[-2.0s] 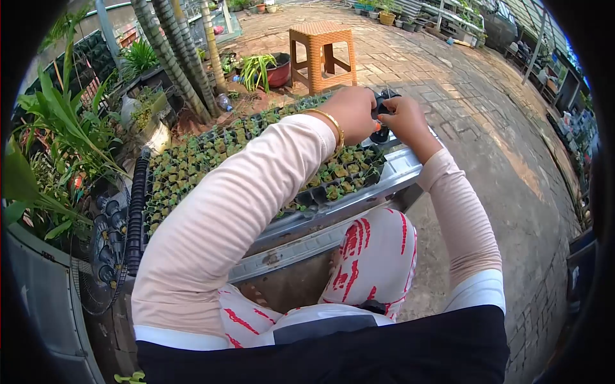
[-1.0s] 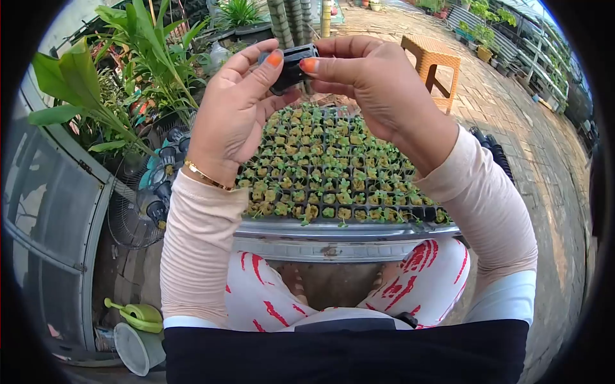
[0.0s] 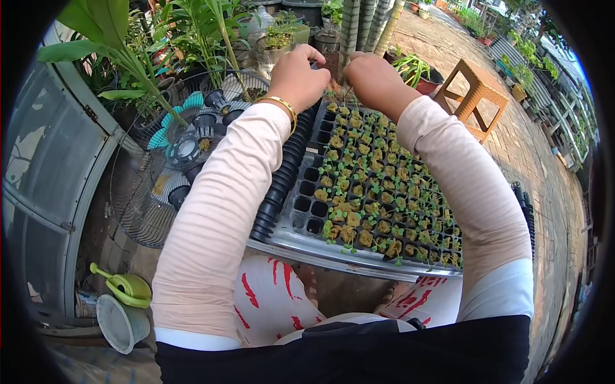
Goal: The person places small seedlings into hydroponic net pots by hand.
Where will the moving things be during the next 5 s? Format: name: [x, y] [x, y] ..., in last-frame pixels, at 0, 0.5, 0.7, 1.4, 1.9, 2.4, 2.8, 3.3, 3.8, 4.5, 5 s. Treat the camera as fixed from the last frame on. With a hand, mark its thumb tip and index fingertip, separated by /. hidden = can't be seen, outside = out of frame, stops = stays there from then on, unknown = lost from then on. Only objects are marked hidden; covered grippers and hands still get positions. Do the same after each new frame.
black slotted net pot: [316, 66] [316, 84] hidden hidden hidden hidden hidden hidden hidden [504, 178] [473, 160]
seedling in rockwool cube: hidden hidden hidden hidden hidden [333, 97] [336, 96] [332, 90] [350, 80] [522, 187] [523, 201]
thin wooden stick: hidden hidden hidden hidden hidden hidden hidden [344, 93] [387, 85] [484, 135] [540, 184]
left hand: [327, 71]/[319, 62] [319, 90]/[310, 78] [317, 101]/[312, 85] [318, 107]/[316, 91] [320, 108]/[324, 89] [318, 107]/[322, 89] [322, 107]/[325, 90] [323, 98]/[323, 86] [341, 82]/[339, 73] [517, 190]/[518, 177] [482, 140]/[480, 117]
right hand: [357, 80]/[354, 79] [347, 82]/[346, 81] [346, 83]/[344, 80] [347, 88]/[346, 88] [347, 88]/[348, 87] [354, 92]/[353, 93] [355, 91]/[354, 94] [357, 84]/[357, 85] [413, 86]/[404, 84] [516, 211]/[527, 184] [518, 216]/[531, 203]

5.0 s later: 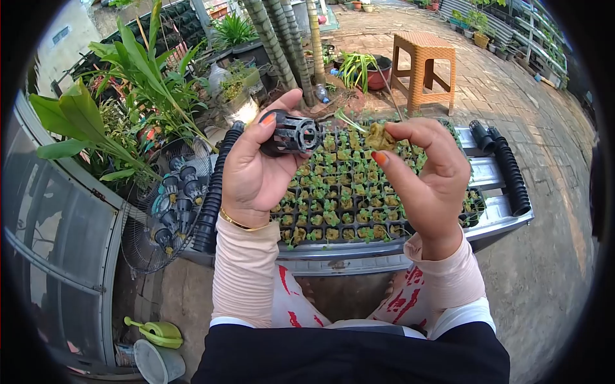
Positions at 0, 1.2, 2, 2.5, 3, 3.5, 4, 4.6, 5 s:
black slotted net pot: [288, 134] [269, 163] [286, 169] [297, 167] [307, 167] [309, 165] [320, 168] [325, 170] [317, 169]
seedling in rockwool cube: [379, 136] [319, 178] [323, 175] [332, 170] [340, 175] [337, 171] [345, 174] [349, 180] [342, 179]
thin wooden stick: [395, 104] [313, 162] [325, 142] [336, 126] [329, 141] [329, 135] [333, 137] [337, 140] [339, 143]
left hand: [263, 119]/[293, 94] [250, 151]/[262, 123] [262, 159]/[286, 128] [283, 159]/[294, 128] [291, 161]/[297, 135] [296, 162]/[295, 134] [314, 167]/[304, 137] [322, 175]/[308, 137] [308, 166]/[306, 139]
right hand: [385, 155]/[393, 131] [346, 207]/[339, 185] [349, 189]/[341, 173] [347, 187]/[343, 163] [353, 187]/[348, 170] [351, 175]/[347, 167] [356, 180]/[358, 173] [356, 182]/[359, 170] [351, 185]/[353, 174]

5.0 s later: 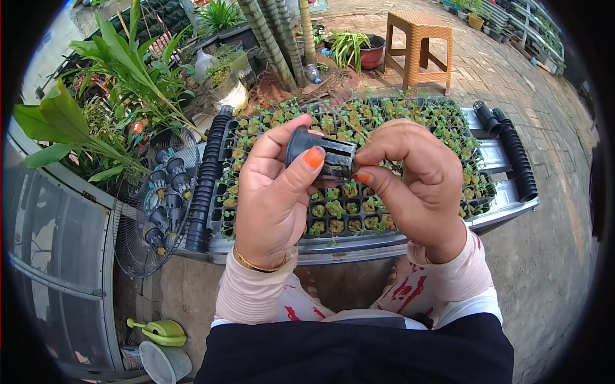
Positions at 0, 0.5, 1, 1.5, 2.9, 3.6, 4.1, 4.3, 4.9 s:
black slotted net pot: [322, 156] [308, 154] [316, 157] [324, 147] [318, 137] [317, 139] [344, 158] [354, 143] [341, 127]
seedling in rockwool cube: [353, 167] [349, 162] [351, 165] [343, 164] [348, 154] [319, 148] [340, 152] [352, 150] [333, 154]
thin wooden stick: [348, 123] [339, 111] hidden hidden [348, 114] [356, 106] [363, 100] [365, 97] hidden
left hand: [313, 153]/[307, 119] [295, 147]/[290, 121] [312, 151]/[297, 123] [315, 171]/[305, 117] [310, 140]/[309, 124] [337, 156]/[308, 117] [347, 170]/[325, 119] [364, 179]/[322, 106] [335, 161]/[326, 147]
right hand: [363, 174]/[367, 161] [367, 177]/[363, 154] [363, 175]/[361, 153] [353, 184]/[356, 148] [360, 159]/[358, 145] [370, 160]/[366, 138] [362, 189]/[367, 127] [361, 169]/[368, 118] [357, 103]/[359, 113]

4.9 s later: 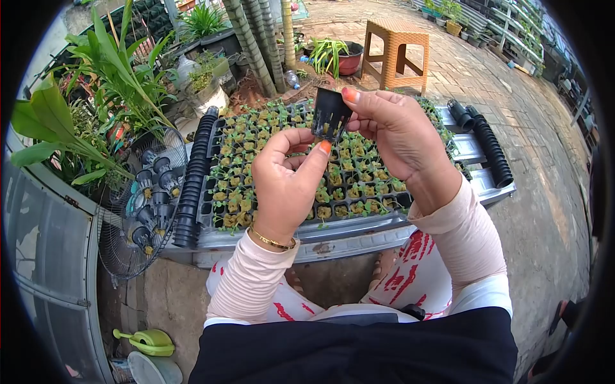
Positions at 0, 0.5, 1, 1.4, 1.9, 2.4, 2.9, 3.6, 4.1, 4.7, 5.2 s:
black slotted net pot: [331, 115] [329, 115] [329, 115] [324, 117] [309, 111] [179, 146] [107, 193] hidden hidden hidden hidden
seedling in rockwool cube: [324, 139] [321, 142] [320, 142] [317, 143] [305, 138] [177, 150] hidden hidden hidden hidden hidden
left hand: [326, 146]/[316, 135] [324, 149]/[313, 141] [321, 150]/[314, 141] [317, 150]/[309, 146] [306, 153]/[294, 127] [192, 166]/[164, 143] [108, 197]/[111, 193] [135, 212]/[135, 223] [139, 173]/[126, 174] [437, 115]/[424, 91] [493, 161]/[503, 154]
right hand: [346, 93]/[346, 103] [346, 92]/[343, 105] [346, 91]/[342, 103] [343, 94]/[336, 104] [319, 101]/[322, 100] [182, 170]/[190, 131] [95, 192]/[110, 189] [126, 208]/[134, 205] [129, 174]/[140, 169] [487, 106]/[489, 89] [489, 179]/[508, 169]

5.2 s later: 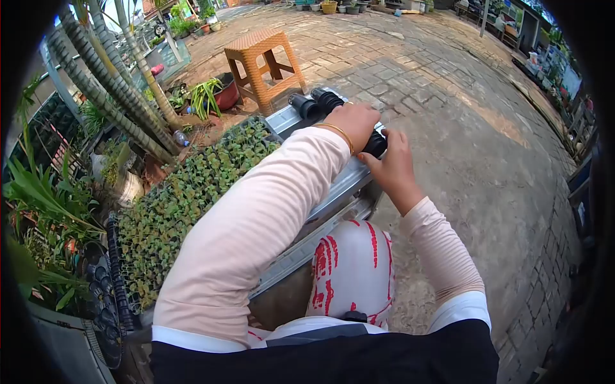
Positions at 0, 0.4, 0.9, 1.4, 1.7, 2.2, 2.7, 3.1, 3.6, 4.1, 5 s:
black slotted net pot: [379, 147] [376, 152] [410, 138] [168, 157] [68, 233] [88, 265] hidden hidden hidden hidden [90, 231]
seedling in rockwool cube: hidden hidden hidden hidden hidden [122, 226] [122, 226] [122, 226] [121, 224] [115, 219] [96, 206]
thin wooden stick: hidden [385, 122] hidden hidden hidden hidden hidden hidden hidden [122, 207] hidden
left hand: [358, 136]/[369, 120] [359, 146]/[375, 138] [360, 151]/[376, 113] [152, 152]/[165, 132] [59, 232]/[61, 217] [77, 243]/[82, 248] [111, 232]/[109, 228] [120, 234]/[117, 226] [121, 232]/[117, 224] [117, 227]/[112, 223] [95, 218]/[94, 206]
right hand: [364, 157]/[384, 133] [374, 162]/[383, 136] [408, 153]/[423, 130] [183, 183]/[187, 124] [103, 200]/[98, 198] [103, 205]/[101, 208] [111, 201]/[112, 203] [120, 206]/[122, 206] [125, 202]/[127, 199] [120, 197]/[125, 194] [106, 189]/[110, 188]

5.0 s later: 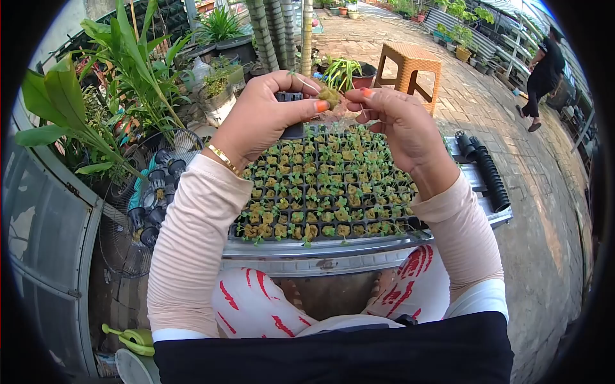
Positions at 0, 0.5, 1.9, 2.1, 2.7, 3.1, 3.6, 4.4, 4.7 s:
black slotted net pot: [290, 113] [357, 130] [292, 136] [286, 132] [291, 136] [295, 136] [303, 139] [324, 151] [325, 152]
seedling in rockwool cube: [329, 98] [392, 118] [380, 143] [377, 145] [354, 165] [354, 166] [360, 159] [354, 163] [352, 164]
thin wooden stick: hidden hidden [386, 111] [384, 110] [367, 128] [364, 129] [372, 122] [364, 128] [362, 127]
left hand: [324, 107]/[317, 95] [386, 123]/[380, 113] [270, 144]/[292, 129] [267, 137]/[288, 126] [274, 139]/[293, 128] [278, 139]/[295, 128] [289, 142]/[302, 130] [308, 160]/[324, 145] [325, 160]/[320, 146]
right hand: [366, 96]/[351, 96] [395, 129]/[390, 109] [384, 157]/[384, 134] [377, 160]/[382, 136] [362, 177]/[365, 157] [363, 180]/[365, 159] [367, 173]/[372, 152] [364, 177]/[366, 159] [362, 172]/[364, 158]

